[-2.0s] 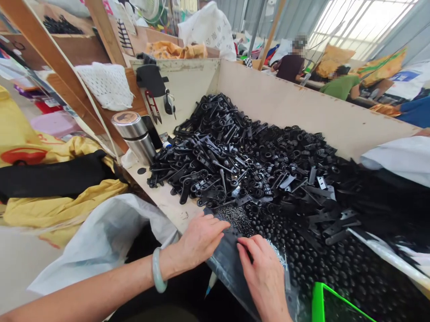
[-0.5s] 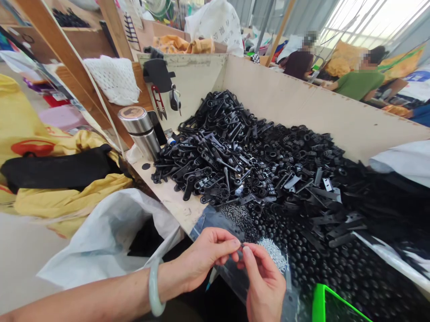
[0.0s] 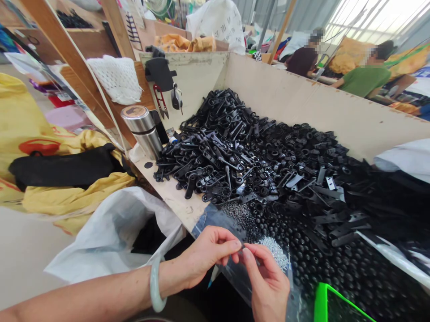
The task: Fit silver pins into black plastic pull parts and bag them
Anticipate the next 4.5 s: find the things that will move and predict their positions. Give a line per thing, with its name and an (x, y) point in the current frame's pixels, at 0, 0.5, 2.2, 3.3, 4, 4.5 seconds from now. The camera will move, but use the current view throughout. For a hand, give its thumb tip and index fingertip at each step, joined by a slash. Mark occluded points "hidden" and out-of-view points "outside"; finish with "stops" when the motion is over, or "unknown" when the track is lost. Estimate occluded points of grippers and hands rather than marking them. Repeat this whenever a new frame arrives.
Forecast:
black plastic pull part with ring end: hidden hidden hidden (226, 248) (227, 259) (229, 257)
small dark metal pin: (243, 246) (241, 250) hidden (239, 261) (231, 267) hidden
left hand: (245, 245)/(241, 256) (245, 246)/(241, 256) (220, 187)/(222, 182) (231, 260)/(233, 234) (230, 277)/(234, 260) (229, 276)/(232, 263)
right hand: (245, 254)/(243, 252) (244, 258)/(240, 250) (229, 261)/(228, 257) (241, 268)/(240, 263) (234, 273)/(233, 265) (234, 276)/(231, 266)

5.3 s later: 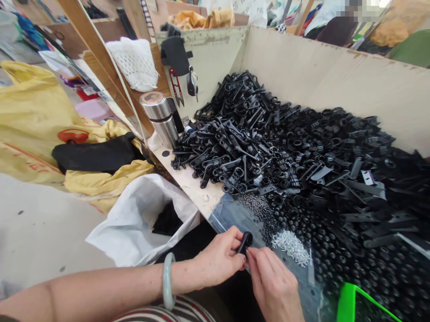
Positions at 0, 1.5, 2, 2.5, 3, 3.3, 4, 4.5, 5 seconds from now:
black plastic pull part with ring end: (245, 243) (241, 241) (242, 240) (242, 241) (241, 241) (239, 245) (238, 210) (229, 245) (248, 217)
left hand: (243, 264)/(246, 249) (242, 259)/(244, 244) (241, 260)/(243, 243) (242, 260)/(244, 244) (248, 259)/(242, 241) (249, 258)/(243, 241) (231, 218)/(242, 208) (230, 245)/(241, 246) (244, 218)/(248, 223)
right hand: (253, 258)/(247, 257) (249, 256)/(245, 253) (250, 264)/(245, 249) (248, 258)/(245, 254) (252, 248)/(249, 248) (272, 254)/(271, 249) (276, 250)/(271, 241) (266, 235)/(261, 233) (261, 258)/(255, 259)

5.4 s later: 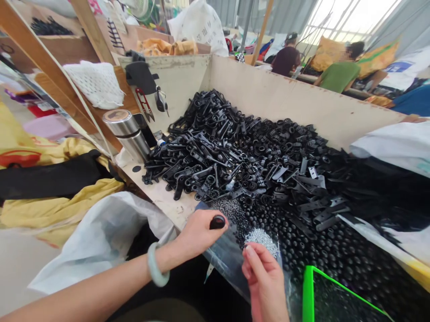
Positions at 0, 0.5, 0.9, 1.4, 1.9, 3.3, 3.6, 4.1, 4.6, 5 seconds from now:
black plastic pull part with ring end: (217, 223) (212, 238) (207, 238) (210, 240) (209, 236) (208, 237) (207, 237) (207, 239) (208, 243) (211, 253)
small dark metal pin: hidden (231, 246) (226, 248) (224, 250) (226, 246) (226, 250) (226, 247) (226, 250) (228, 251) (226, 259)
left hand: (225, 228)/(227, 231) (231, 248)/(228, 250) (227, 249)/(224, 253) (222, 251)/(221, 257) (226, 245)/(224, 251) (225, 248)/(224, 249) (225, 247)/(223, 250) (226, 248)/(224, 251) (226, 254)/(225, 252) (213, 273)/(220, 249)
right hand: (245, 250)/(244, 247) (234, 248)/(233, 245) (229, 251)/(228, 249) (225, 259)/(224, 252) (229, 251)/(226, 250) (226, 258)/(225, 250) (227, 257)/(226, 249) (227, 254)/(227, 251) (231, 258)/(231, 255) (229, 263)/(227, 261)

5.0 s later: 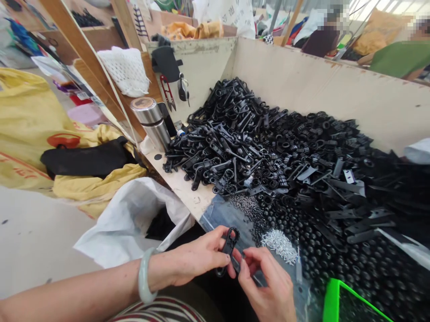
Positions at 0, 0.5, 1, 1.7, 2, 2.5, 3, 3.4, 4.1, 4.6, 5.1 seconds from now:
black plastic pull part with ring end: (228, 247) (232, 243) (232, 241) (231, 241) (231, 240) (232, 240) (229, 240) (233, 227) stops
flat black plastic cover plate: hidden hidden hidden hidden hidden hidden hidden hidden hidden (289, 246) (264, 247)
left hand: (230, 267)/(237, 244) (231, 263)/(239, 248) (229, 262)/(237, 249) (228, 261)/(235, 248) (228, 262)/(235, 248) (230, 261)/(232, 249) (230, 263)/(233, 245) (238, 231)/(234, 231) (238, 232)/(245, 225) (239, 239)/(244, 223) (243, 235)/(241, 224)
right hand: (245, 260)/(245, 258) (240, 255)/(235, 249) (239, 258)/(233, 251) (239, 249)/(234, 252) (238, 249)/(233, 252) (241, 249)/(235, 253) (240, 267)/(229, 251) (345, 244)/(343, 237) (313, 238)/(315, 237) (291, 263)/(288, 251) unknown

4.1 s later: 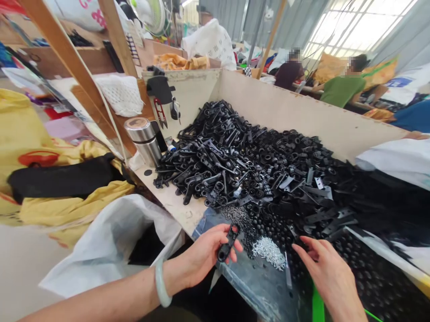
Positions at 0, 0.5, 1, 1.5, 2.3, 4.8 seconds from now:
black plastic pull part with ring end: (228, 242) (230, 242) (228, 240) (231, 237) (229, 237) (229, 266)
flat black plastic cover plate: hidden (276, 251) (255, 254) (234, 257) (227, 258) (219, 266)
left hand: (231, 242)/(237, 235) (232, 249)/(236, 233) (236, 244)/(234, 234) (238, 247)/(238, 237) (236, 238)/(236, 236) (233, 292)/(256, 279)
right hand: (297, 241)/(300, 241) (279, 266)/(276, 256) unknown

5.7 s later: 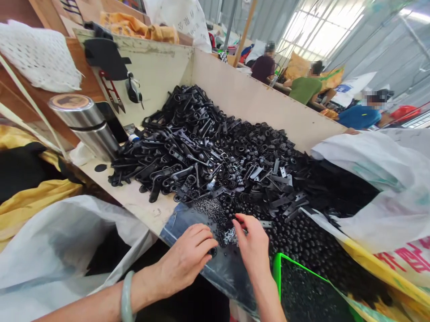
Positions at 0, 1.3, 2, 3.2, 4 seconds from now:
left hand: (206, 253)/(219, 249) (207, 253)/(212, 249) (215, 253)/(219, 250) stops
right hand: (235, 222)/(235, 216) (213, 254)/(213, 254) (228, 241)/(226, 246) (230, 248)/(223, 246) (229, 245)/(223, 245)

